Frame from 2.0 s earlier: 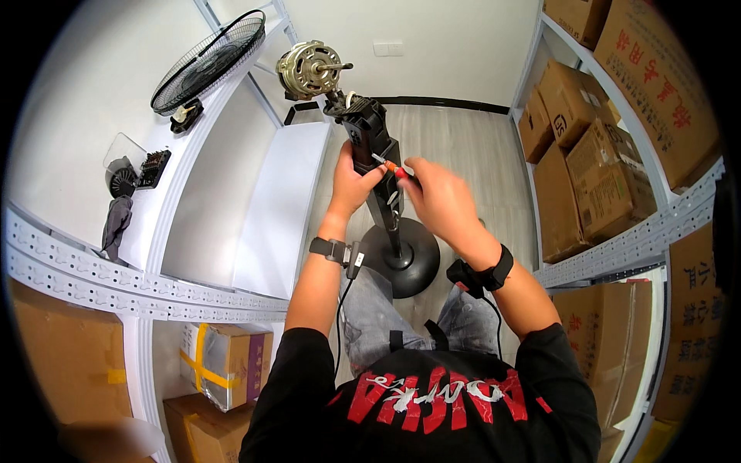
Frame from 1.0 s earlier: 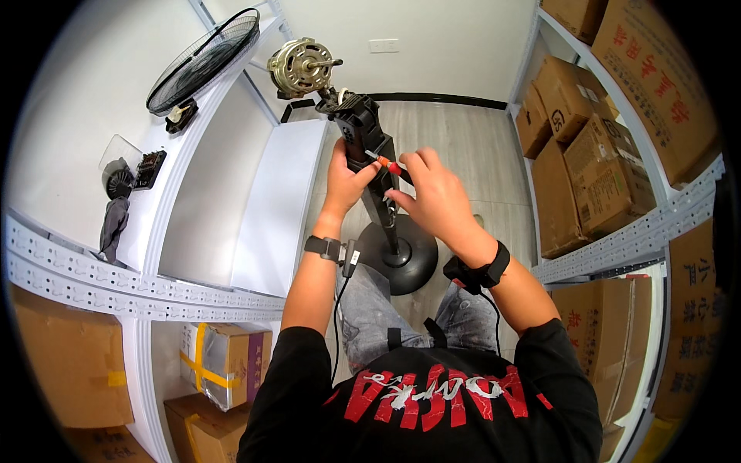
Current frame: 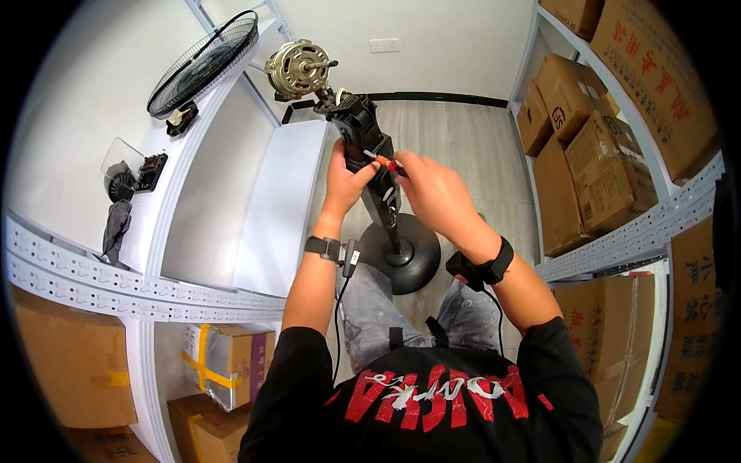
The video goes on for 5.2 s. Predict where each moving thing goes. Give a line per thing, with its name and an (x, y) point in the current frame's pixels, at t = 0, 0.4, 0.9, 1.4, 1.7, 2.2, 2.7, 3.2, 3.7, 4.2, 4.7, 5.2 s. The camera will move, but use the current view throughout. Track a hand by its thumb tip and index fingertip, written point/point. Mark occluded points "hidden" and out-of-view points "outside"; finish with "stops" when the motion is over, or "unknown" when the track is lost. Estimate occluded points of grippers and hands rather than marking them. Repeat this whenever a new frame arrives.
red and black screwdriver: (391, 166) (395, 166) (404, 164) (409, 158) (407, 161) (410, 157) (417, 165) (416, 168) (423, 167) (423, 181) (478, 213) (475, 214)
left hand: (377, 163)/(362, 143) (379, 162)/(363, 141) (388, 162)/(369, 133) (387, 160)/(367, 127) (387, 161)/(368, 128) (353, 177)/(344, 144) (134, 189)/(135, 185) (145, 189)/(145, 185) (135, 183)/(135, 181) (149, 162)/(146, 156) (419, 188)/(415, 175) (422, 195)/(418, 184)
right hand: (402, 179)/(404, 164) (404, 178)/(412, 171) (414, 177)/(410, 163) (412, 167)/(416, 161) (413, 171)/(418, 159) (413, 164)/(419, 163) (427, 176)/(428, 164) (422, 173)/(424, 163) (433, 178)/(431, 166) (432, 197)/(435, 183) (488, 228)/(490, 213) (486, 229)/(487, 214)

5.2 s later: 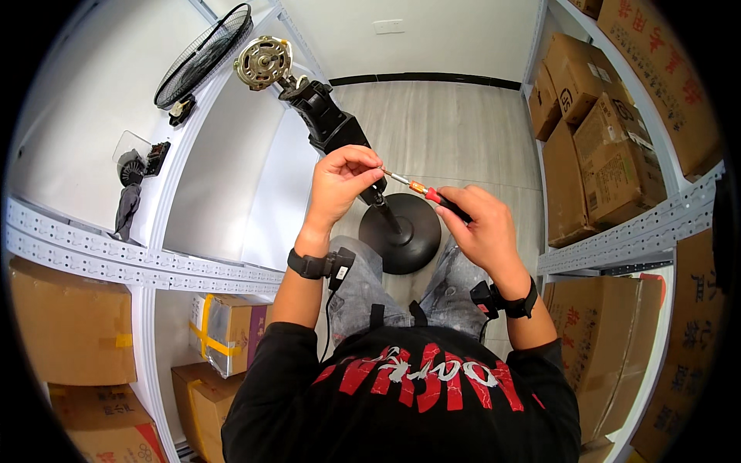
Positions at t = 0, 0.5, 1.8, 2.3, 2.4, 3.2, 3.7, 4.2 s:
red and black screwdriver: (430, 193) (427, 193) (382, 130) (379, 125) stops
small metal screw: (383, 170) (384, 175) (346, 117) (347, 116) (346, 117) hidden hidden hidden
left hand: (379, 174)/(372, 164) (379, 178)/(378, 170) (350, 140)/(323, 114) (351, 140)/(330, 118) stops
right hand: (442, 210)/(443, 194) (441, 209)/(442, 196) (395, 143)/(399, 137) (392, 135)/(395, 129) (389, 134)/(394, 129) (380, 134)/(389, 127) (381, 137)/(391, 135) (383, 141)/(394, 129)

